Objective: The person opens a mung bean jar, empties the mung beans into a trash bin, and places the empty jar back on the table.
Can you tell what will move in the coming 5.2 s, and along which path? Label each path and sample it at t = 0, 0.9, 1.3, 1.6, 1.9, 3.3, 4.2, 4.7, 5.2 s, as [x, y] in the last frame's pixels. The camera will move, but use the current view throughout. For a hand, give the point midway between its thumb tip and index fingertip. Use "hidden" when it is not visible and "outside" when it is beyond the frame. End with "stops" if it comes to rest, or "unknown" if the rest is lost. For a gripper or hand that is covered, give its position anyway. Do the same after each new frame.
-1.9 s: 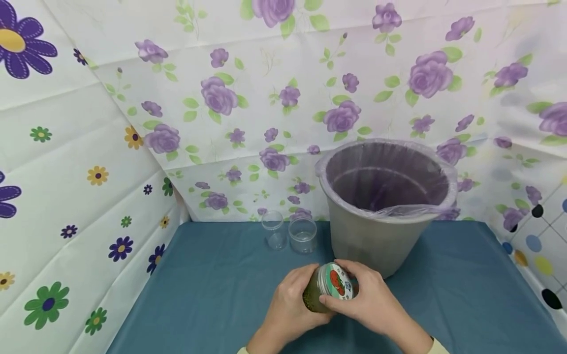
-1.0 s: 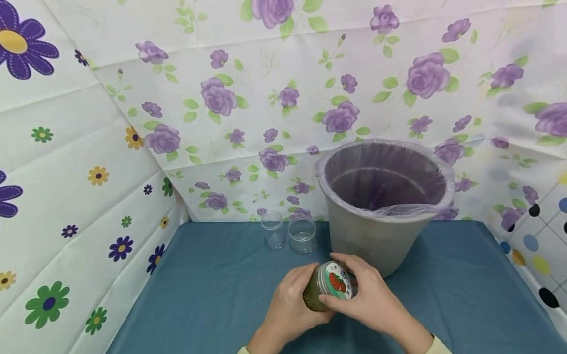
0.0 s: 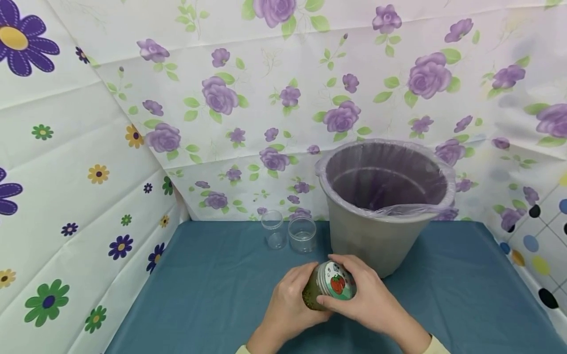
clear jar of mung beans: [320, 288] [320, 288] [319, 288] [320, 287] [320, 288] [321, 289] [305, 279] [296, 276] [295, 275]
jar lid with red and green label: [336, 281] [337, 279] [337, 281] [337, 280] [336, 282] [339, 284] [363, 276] [386, 288] [393, 292]
left hand: [323, 281] [323, 281] [323, 281] [323, 281] [323, 281] [324, 283] [307, 275] [297, 272] [296, 271]
right hand: [320, 272] [320, 269] [319, 271] [321, 272] [320, 274] [323, 277] [351, 266] [375, 279] [383, 284]

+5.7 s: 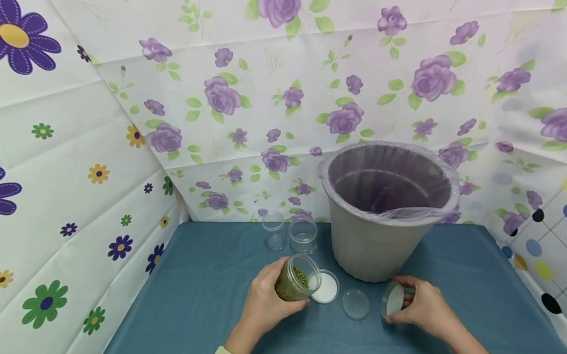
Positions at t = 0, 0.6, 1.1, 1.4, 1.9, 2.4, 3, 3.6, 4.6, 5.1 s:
clear jar of mung beans: [296, 278] [297, 280] [297, 279] [294, 278] [287, 273] [277, 262] [270, 249] [270, 250] [264, 217] [282, 188]
left hand: [297, 275] [297, 276] [297, 276] [294, 275] [287, 268] [277, 258] [272, 243] [271, 246] [265, 215] [281, 188]
right hand: [384, 294] [380, 293] [384, 305] [383, 305] [386, 300] [410, 259] [460, 176] [437, 172] [448, 184] [446, 182]

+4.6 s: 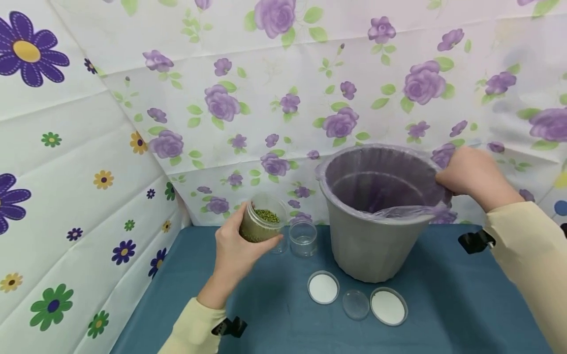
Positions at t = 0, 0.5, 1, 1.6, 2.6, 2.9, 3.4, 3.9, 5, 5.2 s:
clear jar of mung beans: [263, 219] [280, 190] [293, 166] [311, 152] [328, 149] stops
left hand: [264, 216] [280, 190] [289, 168] [306, 153] [323, 148] stops

